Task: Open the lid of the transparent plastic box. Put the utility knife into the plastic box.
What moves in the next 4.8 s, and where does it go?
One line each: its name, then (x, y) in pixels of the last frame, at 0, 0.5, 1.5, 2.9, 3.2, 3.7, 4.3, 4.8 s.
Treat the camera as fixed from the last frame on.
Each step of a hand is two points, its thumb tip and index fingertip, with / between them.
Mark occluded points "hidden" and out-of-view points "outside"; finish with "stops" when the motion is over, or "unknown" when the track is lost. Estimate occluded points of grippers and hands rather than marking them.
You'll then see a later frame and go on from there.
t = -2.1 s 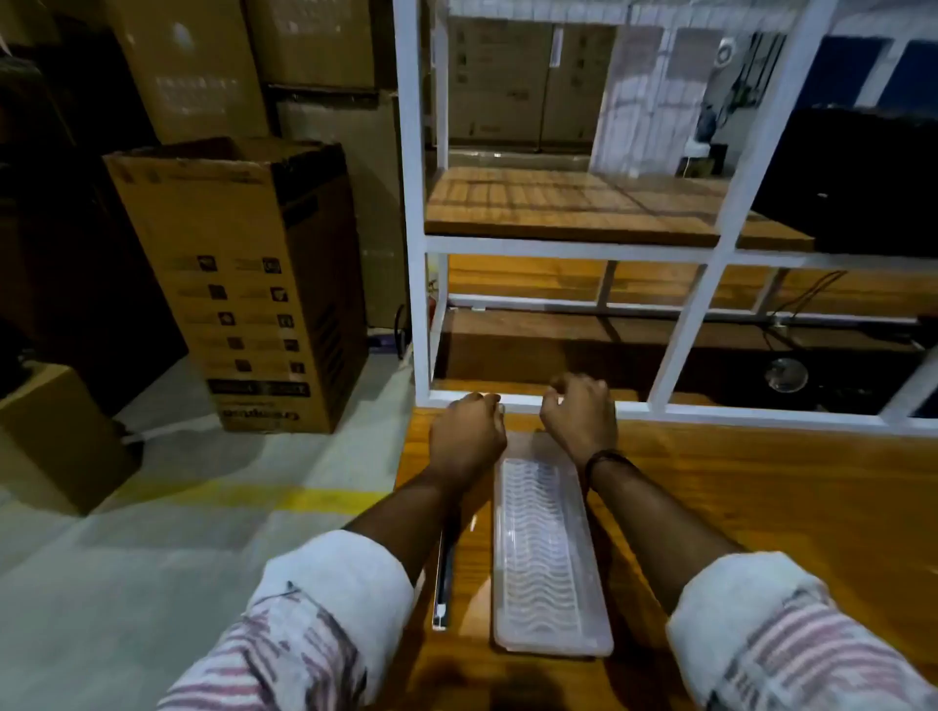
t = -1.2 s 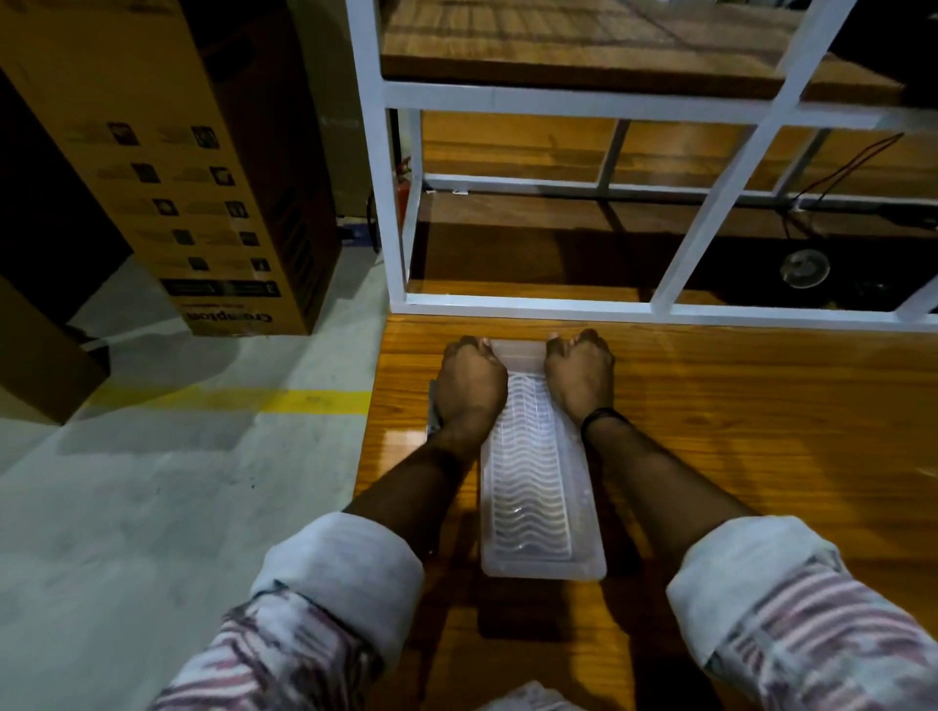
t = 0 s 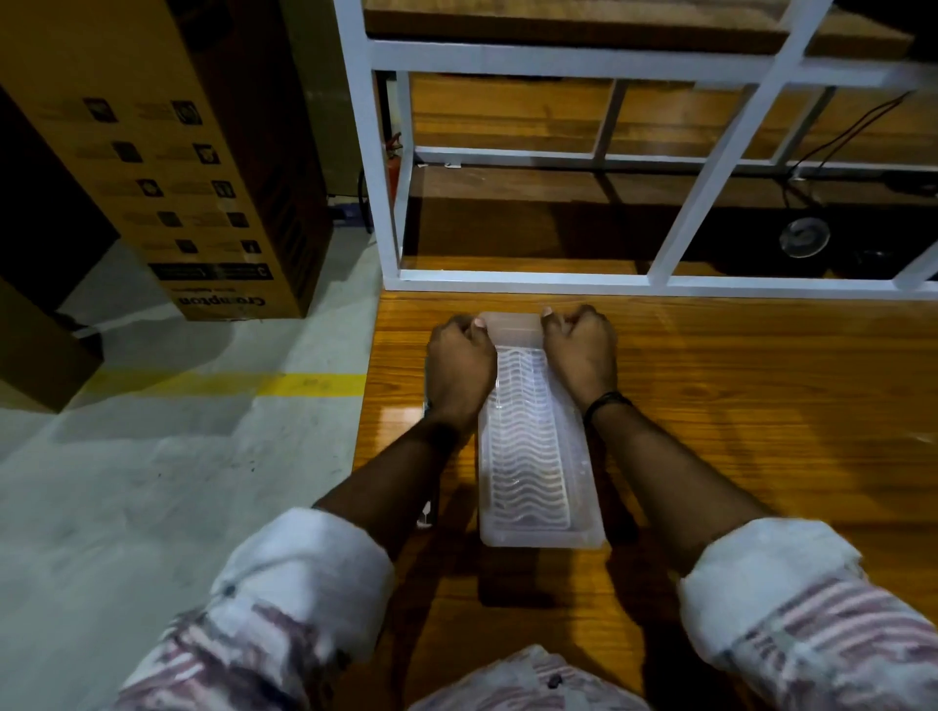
transparent plastic lid: (533, 424) (529, 425) (519, 427) (520, 417) (563, 410) (615, 427) (617, 433) (619, 434)
left hand: (475, 322)/(483, 332) (490, 393)/(484, 384) (501, 467)/(494, 430) (465, 461)/(489, 439) (477, 478)/(485, 450) (474, 474)/(477, 443) stops
right hand: (552, 310)/(559, 329) (564, 369)/(572, 385) (561, 446)/(570, 454) (490, 457)/(535, 429) (586, 421)/(582, 369) (648, 435)/(665, 376) (632, 477)/(663, 448) (636, 482)/(653, 462)

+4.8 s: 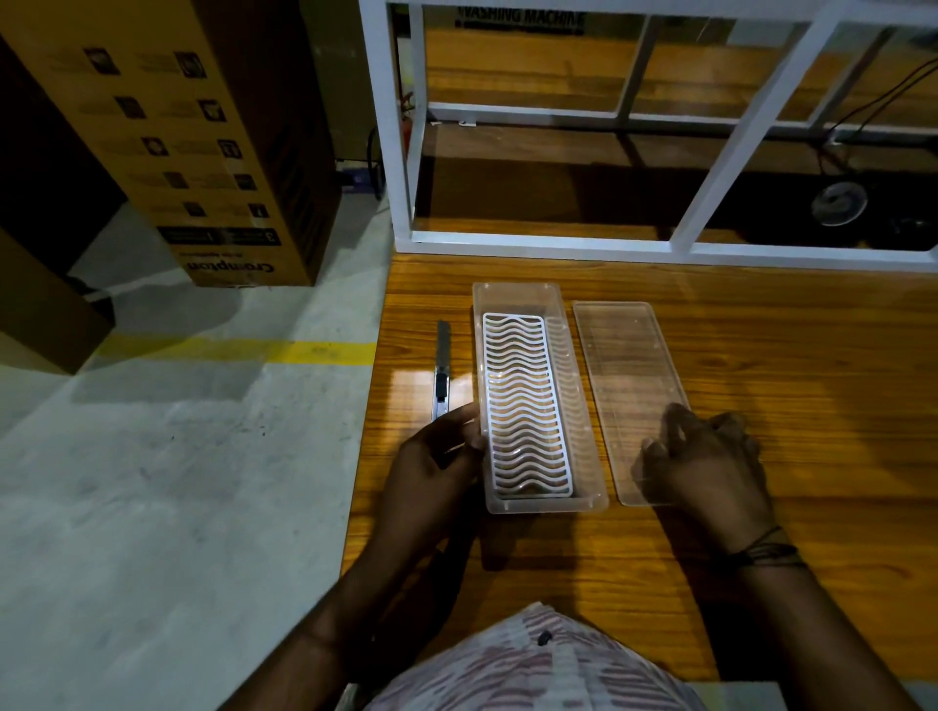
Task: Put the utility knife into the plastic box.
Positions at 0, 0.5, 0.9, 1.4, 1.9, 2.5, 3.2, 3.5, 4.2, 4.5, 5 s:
silver and black utility knife: (441, 393) (439, 399) (438, 400) (440, 399) (440, 381) (494, 368) (514, 374) (513, 378) (509, 384) (526, 392) (516, 394)
left hand: (488, 432)/(491, 406) (455, 442)/(425, 441) (447, 435)/(420, 437) (450, 436)/(433, 450) (455, 423)/(447, 434) (501, 430)/(488, 430) (530, 497)/(509, 368) (534, 491)/(508, 364) (520, 472)/(501, 366) (515, 468)/(487, 381) (512, 469)/(488, 380)
right hand: (651, 450)/(668, 431) (659, 422)/(697, 381) (652, 426)/(687, 382) (642, 427)/(674, 388) (590, 364)/(597, 333) (494, 327)/(486, 347) (517, 342)/(506, 337) (516, 356)/(504, 346) (511, 404)/(496, 383) (519, 406)/(521, 370) (520, 417)/(508, 382)

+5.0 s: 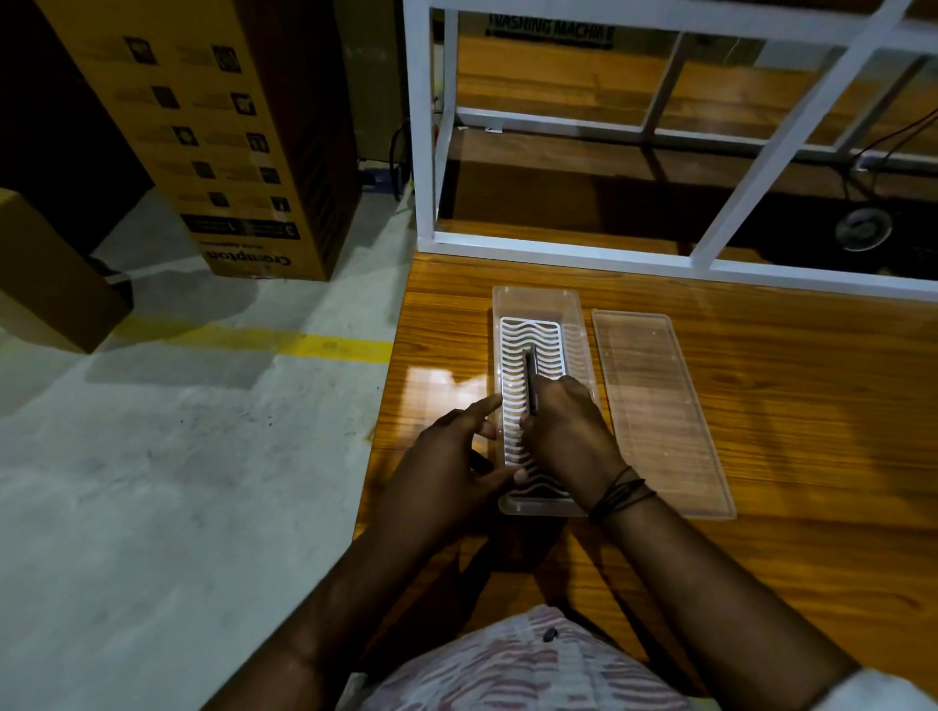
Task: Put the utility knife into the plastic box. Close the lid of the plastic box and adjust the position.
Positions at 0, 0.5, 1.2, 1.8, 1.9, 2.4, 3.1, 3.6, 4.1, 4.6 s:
transparent plastic lid: (657, 409) (657, 409) (647, 408) (588, 354) (569, 376) (555, 395) (549, 389) (552, 391) (545, 384) (543, 385)
left hand: (524, 470)/(505, 381) (530, 471)/(508, 386) (531, 472)/(507, 391) (529, 470)/(509, 388) (528, 469)/(510, 387) (501, 445)/(499, 389) (532, 478)/(498, 390) (521, 494)/(489, 429) (507, 486)/(481, 421) (509, 454)/(495, 410)
right hand: (534, 421)/(524, 385) (533, 408)/(540, 394) (629, 451)/(703, 420) (575, 399)/(583, 335) (545, 418)/(559, 343) (508, 428)/(534, 363) (604, 418)/(604, 390) (597, 452)/(610, 496) (590, 475)/(600, 483) (591, 441)/(594, 458)

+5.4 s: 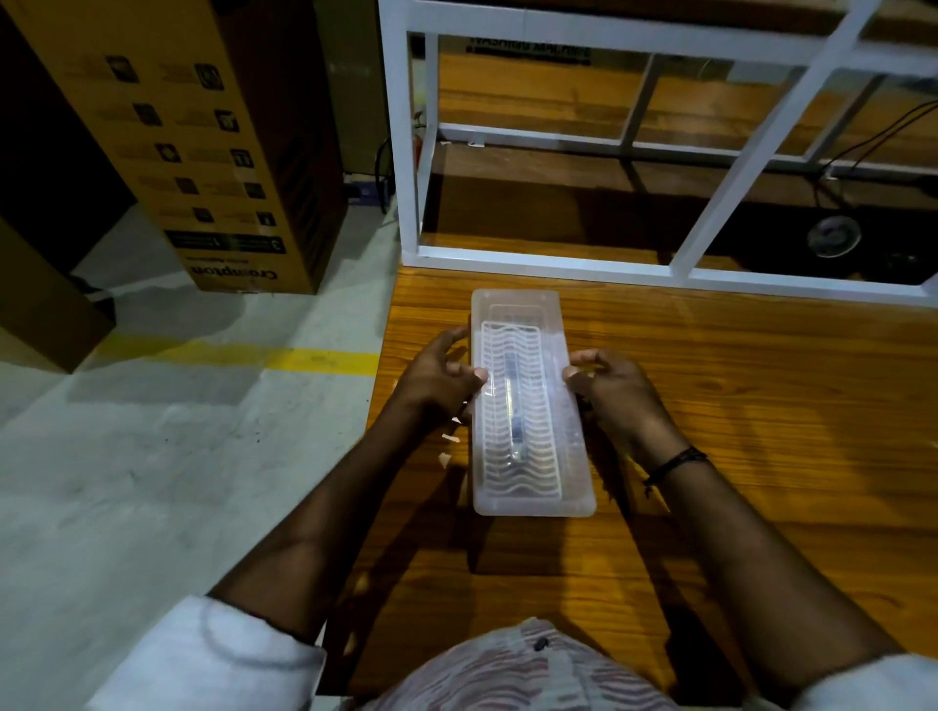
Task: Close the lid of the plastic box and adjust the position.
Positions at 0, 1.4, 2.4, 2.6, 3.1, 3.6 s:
left hand: (481, 374)/(465, 325) (489, 376)/(485, 338) (487, 509)/(483, 360) (489, 515)/(486, 381) (525, 518)/(490, 380) (523, 514)/(488, 374)
right hand: (562, 367)/(561, 350) (557, 372)/(547, 330) (577, 518)/(562, 376) (575, 522)/(559, 383) (533, 514)/(556, 389) (534, 517)/(561, 402)

